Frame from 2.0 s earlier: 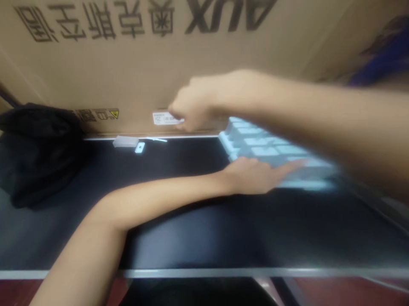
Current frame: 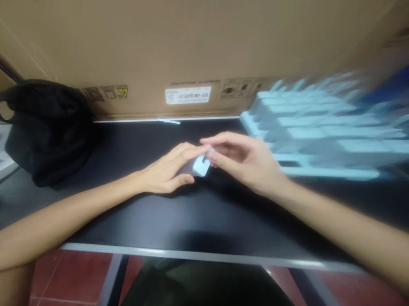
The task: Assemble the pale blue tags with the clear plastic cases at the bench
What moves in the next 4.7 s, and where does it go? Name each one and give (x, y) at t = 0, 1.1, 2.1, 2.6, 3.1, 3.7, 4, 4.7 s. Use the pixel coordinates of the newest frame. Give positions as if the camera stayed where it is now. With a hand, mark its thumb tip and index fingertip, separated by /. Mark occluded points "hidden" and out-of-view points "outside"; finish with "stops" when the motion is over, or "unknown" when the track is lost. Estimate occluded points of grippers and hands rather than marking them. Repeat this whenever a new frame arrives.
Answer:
clear plastic case: (189, 167) (179, 169) (181, 177) (183, 180) (174, 161) (184, 156) (184, 156) hidden
pale blue slotted lid: (202, 166) (190, 167) (192, 171) (194, 175) (183, 154) (185, 145) (182, 143) hidden
pale blue stick: (169, 122) (169, 122) (169, 122) (169, 122) (180, 131) (182, 122) (186, 133) hidden
left hand: (192, 187)/(209, 151) (188, 178)/(196, 164) (188, 186)/(198, 173) (186, 187)/(195, 176) (189, 172)/(186, 154) (191, 164)/(173, 143) (188, 163)/(174, 143) (313, 157)/(330, 134)
right hand: (204, 157)/(199, 148) (191, 163)/(196, 155) (190, 187)/(187, 164) (185, 124)/(182, 135) (185, 130)/(189, 128) (184, 148)/(187, 137) (189, 150)/(184, 139) (324, 129)/(335, 124)

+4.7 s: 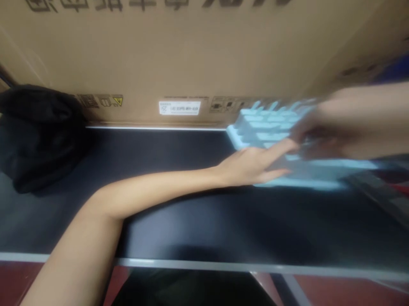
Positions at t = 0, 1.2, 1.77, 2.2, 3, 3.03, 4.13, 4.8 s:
pale blue popsicle mold tray: (307, 168) (236, 160) (178, 135) (225, 133) (277, 122) (277, 122) (272, 123) (272, 123)
pale blue popsicle mold tray: (268, 126) (268, 126) (283, 133) (312, 172) (313, 162) (313, 162) (305, 160) (293, 161)
left hand: (284, 170)/(297, 151) (196, 179)/(198, 153) (156, 158)/(150, 135) (202, 152)/(200, 130) (252, 139)/(265, 128) (253, 141)/(265, 130) (247, 153)/(259, 128) (256, 151)/(244, 147)

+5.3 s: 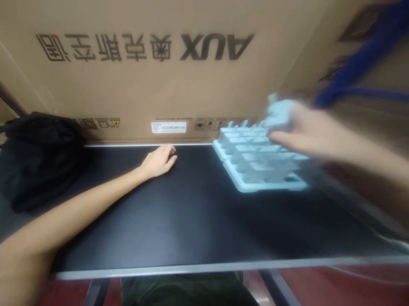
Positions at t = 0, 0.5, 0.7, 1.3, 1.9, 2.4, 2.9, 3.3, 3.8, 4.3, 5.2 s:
clear plastic case: (279, 122) (211, 134) (202, 137) (199, 147) (170, 149) (156, 159) (158, 152) (157, 152) (153, 150) (158, 151) (152, 151)
pale blue slotted lid: (280, 109) (201, 133) (175, 156) stops
pale blue stick: (273, 99) (178, 155) (180, 157) (174, 153) (178, 160) stops
clear plastic case: hidden hidden hidden hidden hidden hidden hidden hidden (288, 170) (228, 138) (186, 150)
pale blue slotted lid: hidden hidden hidden hidden hidden hidden hidden hidden (297, 161) (224, 123) (181, 151)
pale blue stick: hidden hidden hidden hidden hidden hidden hidden hidden hidden (220, 111) (159, 157)
left hand: (177, 157)/(176, 154) (176, 158)/(173, 152) (173, 159)/(173, 156) (169, 155)/(171, 154) (151, 137)/(150, 139) (161, 149)/(160, 151) (160, 154)/(161, 152) (153, 153)/(160, 150) (148, 145)/(152, 142) (155, 152)/(160, 151) (150, 152)/(154, 151)
right hand: (269, 135)/(272, 125) (203, 146)/(212, 133) (194, 148)/(203, 133) (194, 150)/(195, 138) (159, 145)/(168, 147) (224, 151)/(232, 144) (265, 181)/(283, 189) (267, 178)/(285, 194) (277, 168)/(285, 180) (222, 143)/(225, 135) (181, 162)/(186, 147)

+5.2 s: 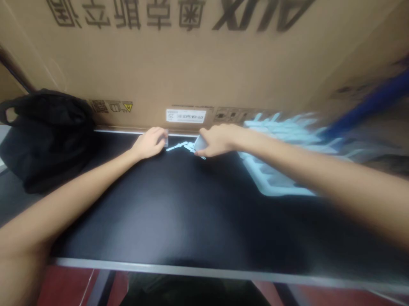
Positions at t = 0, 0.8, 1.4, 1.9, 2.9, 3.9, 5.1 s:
clear plastic case: (164, 140) (152, 139) (155, 142) (147, 137) (149, 144) stops
clear plastic case: (203, 142) (194, 139) (192, 137) (156, 142) (151, 136) hidden (149, 136)
pale blue slotted lid: (197, 143) (190, 141) (182, 149) (182, 149) (182, 149) (182, 149) hidden
clear plastic case: hidden hidden hidden hidden hidden (319, 174) (201, 125)
pale blue slotted lid: hidden hidden hidden hidden hidden (352, 170) (195, 125)
pale blue stick: hidden hidden hidden hidden hidden (394, 163) (183, 138)
left hand: (162, 141)/(166, 140) (147, 143)/(157, 138) (149, 146)/(155, 137) (144, 132)/(150, 134) (143, 136)/(147, 134) (159, 146)/(164, 142) (199, 158)/(197, 148)
right hand: (197, 155)/(203, 139) (190, 148)/(196, 136) (191, 146)/(193, 133) (159, 152)/(156, 138) (287, 182)/(310, 182) (291, 175)/(296, 170) (192, 135)/(198, 118)

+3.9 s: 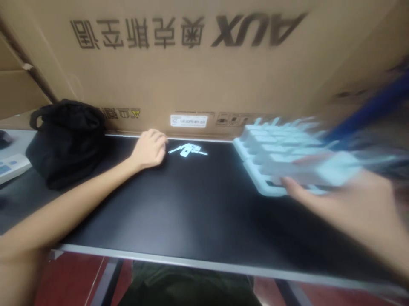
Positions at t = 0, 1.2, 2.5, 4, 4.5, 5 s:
clear plastic case: (313, 173) (203, 128) (213, 140) stops
pale blue slotted lid: (340, 168) (197, 128) (189, 141) (189, 141) (189, 141) hidden
pale blue stick: (377, 162) (186, 141) hidden hidden hidden hidden
clear plastic case: hidden hidden hidden (332, 175) (261, 152) (209, 134)
left hand: (163, 148)/(168, 145) (201, 160)/(200, 150) (198, 162)/(198, 161) (198, 160)/(196, 155) (199, 166)/(201, 165) (192, 171)/(191, 167)
right hand: (286, 174)/(292, 170) (195, 138)/(201, 123) (211, 149)/(211, 139) (313, 168)/(327, 179) unknown

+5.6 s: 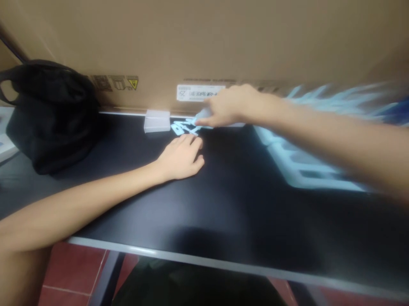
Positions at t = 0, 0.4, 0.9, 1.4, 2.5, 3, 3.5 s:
clear plastic case: (207, 113) (217, 118) (228, 124) (231, 120) stops
pale blue slotted lid: (201, 116) (210, 134) (210, 134) (207, 133) (204, 124) stops
clear plastic case: hidden hidden hidden hidden (365, 157) (279, 124) (219, 101)
pale blue slotted lid: hidden hidden hidden hidden (382, 142) (278, 115) (212, 98)

